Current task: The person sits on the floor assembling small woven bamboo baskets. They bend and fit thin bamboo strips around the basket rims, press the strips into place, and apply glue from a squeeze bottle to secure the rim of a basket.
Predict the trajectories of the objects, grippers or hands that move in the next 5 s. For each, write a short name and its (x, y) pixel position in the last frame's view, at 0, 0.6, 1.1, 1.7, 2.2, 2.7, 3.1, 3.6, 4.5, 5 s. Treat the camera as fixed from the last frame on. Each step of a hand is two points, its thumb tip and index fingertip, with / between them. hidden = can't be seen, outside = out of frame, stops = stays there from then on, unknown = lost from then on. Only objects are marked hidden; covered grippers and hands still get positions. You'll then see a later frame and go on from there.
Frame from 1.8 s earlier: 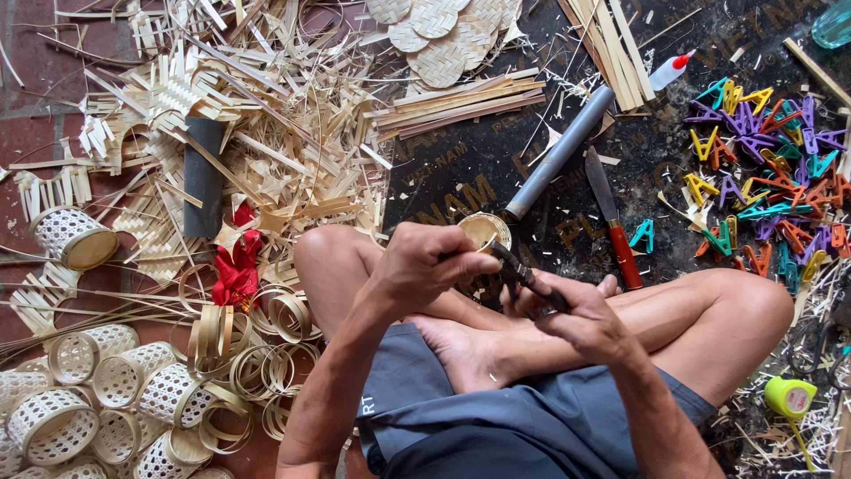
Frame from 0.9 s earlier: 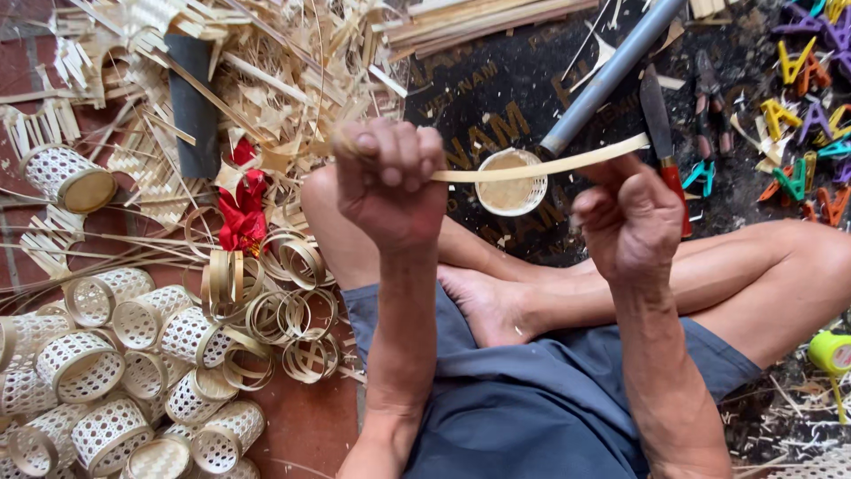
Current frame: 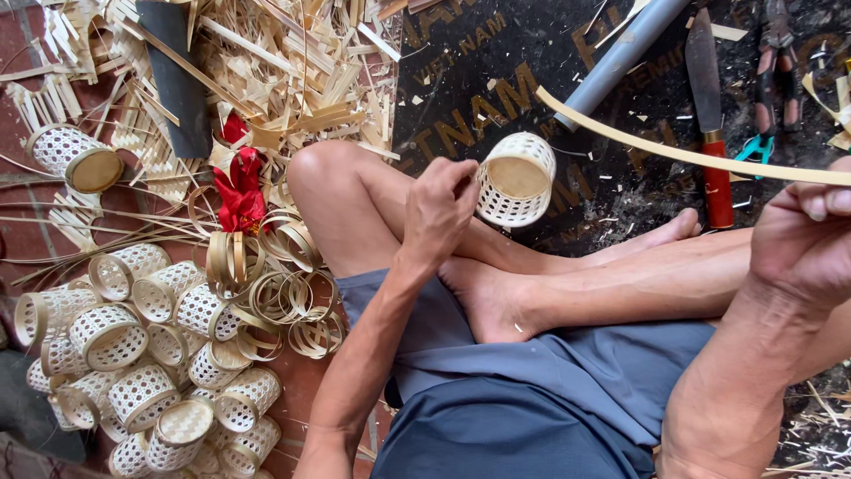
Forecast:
small woven bamboo basket: (515, 180) (536, 201) (550, 195) (515, 205) (518, 204) (522, 202) (540, 188) stops
thin bamboo rim strip: (698, 158) (716, 159) (733, 157) (717, 162) (697, 186) (621, 212) (547, 157) stops
left hand: (474, 177)/(473, 161) (495, 202)/(493, 186) (505, 193)/(514, 177) (505, 174)/(515, 171) (550, 212)/(571, 207) (430, 225)/(445, 211) (512, 229)/(528, 224) (520, 243)/(528, 228) (497, 237)/(506, 224) (525, 218)/(519, 212)
right hand: outside/(844, 224) outside outside outside outside (816, 182)/(792, 153) (569, 256)/(563, 243) (566, 249)/(563, 234) (554, 263)/(558, 254) (557, 264)/(558, 251)

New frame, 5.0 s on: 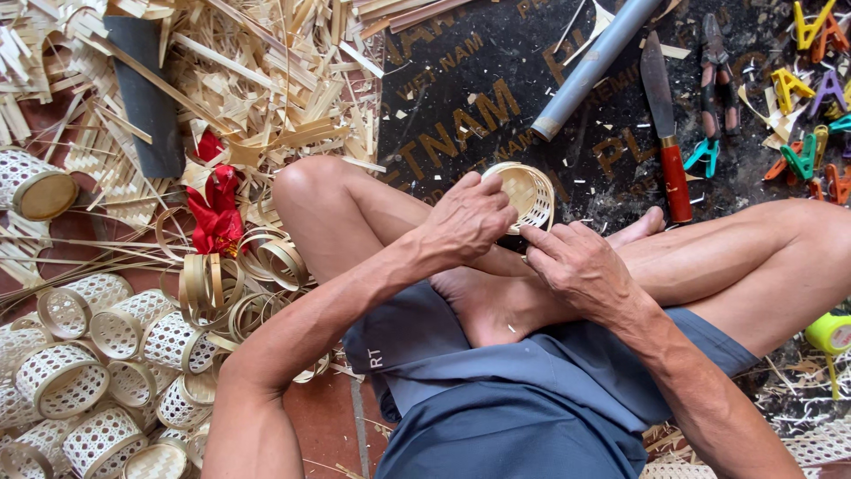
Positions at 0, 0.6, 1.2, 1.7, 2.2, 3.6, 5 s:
small woven bamboo basket: (520, 198) (514, 203) (515, 195) (515, 196) (512, 199) (524, 245) (528, 314)
thin bamboo rim strip: (520, 166) (514, 170) (517, 166) (515, 167) (511, 168) (527, 252) (537, 294)
left hand: (505, 226)/(499, 221) (489, 241)/(500, 234) (491, 239)/(513, 229) (490, 242)/(506, 232) (488, 243)/(510, 235) (484, 338)/(512, 316) (467, 414)/(460, 405)
right hand: (539, 268)/(539, 255) (538, 252)/(539, 243) (526, 229)/(523, 224) (519, 233)/(537, 232) (532, 222)/(523, 208) (575, 336)/(552, 299) (569, 396)/(559, 369)

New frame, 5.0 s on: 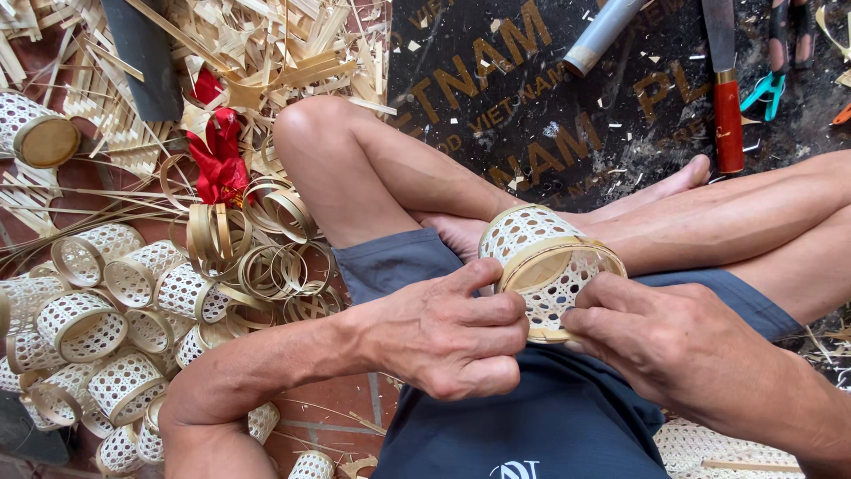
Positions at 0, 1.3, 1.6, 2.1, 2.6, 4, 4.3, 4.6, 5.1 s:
small woven bamboo basket: (548, 270) (551, 183) (525, 150) (553, 172) (562, 170) stops
thin bamboo rim strip: (558, 249) (552, 161) (528, 115) (563, 121) outside (414, 15) (453, 9) outside (700, 2)
left hand: (479, 370)/(471, 361) (510, 262)/(531, 235) (501, 196)/(501, 187) (539, 176)/(547, 121) (489, 114)/(494, 95) (435, 94)/(441, 85) (451, 68)/(454, 53) (470, 26)/(471, 30) (641, 47)/(608, 66)
right hand: (586, 356)/(578, 328) (570, 254)/(567, 243) (539, 196)/(541, 185) (560, 170)/(587, 151) outside (799, 151)/(824, 133) (833, 272)/(846, 267) (808, 352)/(817, 345) (560, 355)/(573, 351)

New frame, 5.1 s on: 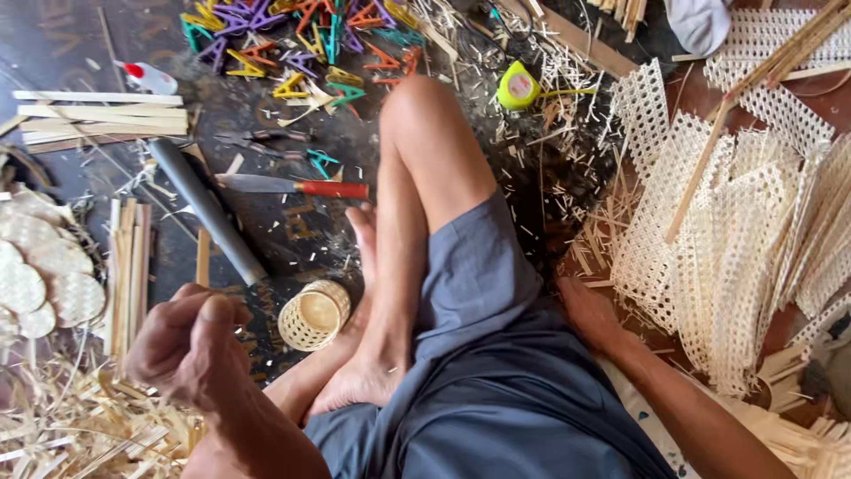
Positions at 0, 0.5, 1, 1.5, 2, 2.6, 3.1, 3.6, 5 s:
small woven bamboo basket: (314, 315) (314, 315) (314, 315) (314, 315) (314, 315) (314, 315) (314, 315) (314, 315) (350, 292)
thin bamboo rim strip: (203, 259) (225, 289) (236, 302) (277, 277) (270, 311) (229, 333) (184, 373) (308, 341) (329, 276)
red-handled pruning shears: outside outside outside (430, 177) (460, 197) (375, 327) (536, 119) hidden (489, 218)
left hand: (212, 301)/(223, 312) (265, 287)/(269, 285) (272, 298)/(276, 295) (336, 250)/(342, 245) (329, 272)/(329, 264) (338, 302)/(323, 306) (215, 425)/(220, 411) outside (387, 332)/(379, 325)
right hand: (560, 297)/(561, 283) outside outside (499, 174)/(483, 120) (503, 198)/(468, 155) (429, 298)/(374, 273) (537, 125)/(545, 91) (426, 185)/(403, 180) (410, 289)/(398, 284)

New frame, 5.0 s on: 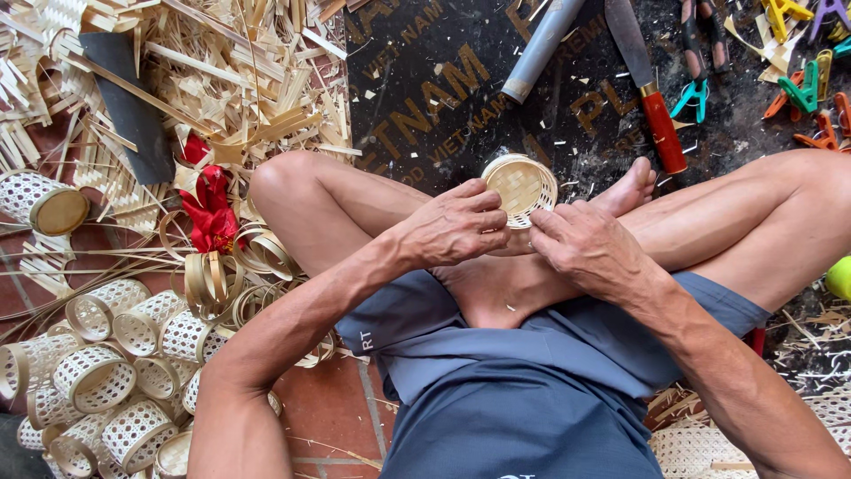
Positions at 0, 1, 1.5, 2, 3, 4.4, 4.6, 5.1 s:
thin bamboo rim strip: (519, 158) (524, 158) (530, 156) (525, 175) (530, 163) (525, 168) (527, 172) (525, 175)
left hand: (492, 248)/(495, 238) (498, 225)/(500, 225) (514, 228)/(512, 220) (512, 245)/(515, 225) (499, 243)/(507, 227) (498, 241)/(498, 235) (501, 240)/(510, 232) (496, 248)/(506, 236)
right hand: (548, 251)/(545, 235) (550, 256)/(538, 233) (566, 256)/(552, 231) (565, 270)/(559, 248) (550, 270)/(546, 251) (527, 247)/(521, 225) (530, 243)/(524, 220) (541, 241)/(537, 237)

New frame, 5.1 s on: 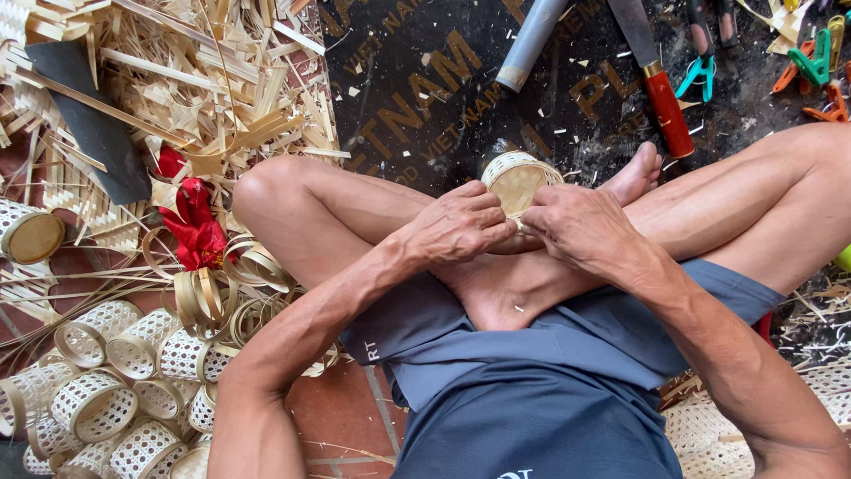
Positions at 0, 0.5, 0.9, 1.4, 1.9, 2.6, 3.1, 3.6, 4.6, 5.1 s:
small woven bamboo basket: (520, 186) (519, 182) (503, 171) (501, 168) (514, 181) (510, 172) (527, 178) (525, 176) (525, 230) (523, 294)
thin bamboo rim strip: (521, 162) (504, 148) (493, 121) (492, 122) (507, 145) (508, 140) (525, 149) (522, 146) (519, 191) (528, 288)
left hand: (496, 240)/(506, 228) (488, 208)/(498, 202) (464, 136)/(466, 123) (470, 137)/(467, 135) (477, 162)/(478, 156) (469, 159)/(468, 149) (491, 161)/(493, 155) (482, 154)/(485, 150) (499, 287)/(508, 261) (504, 382)/(521, 355)
right hand: (542, 229)/(537, 225) (528, 145)/(535, 143) (513, 118)/(522, 112) (514, 124)/(523, 122) (516, 168)/(524, 154) (532, 172)/(541, 158) (538, 219)/(536, 216) (534, 219)/(539, 207) (573, 286)/(549, 260) (638, 316)/(631, 294)

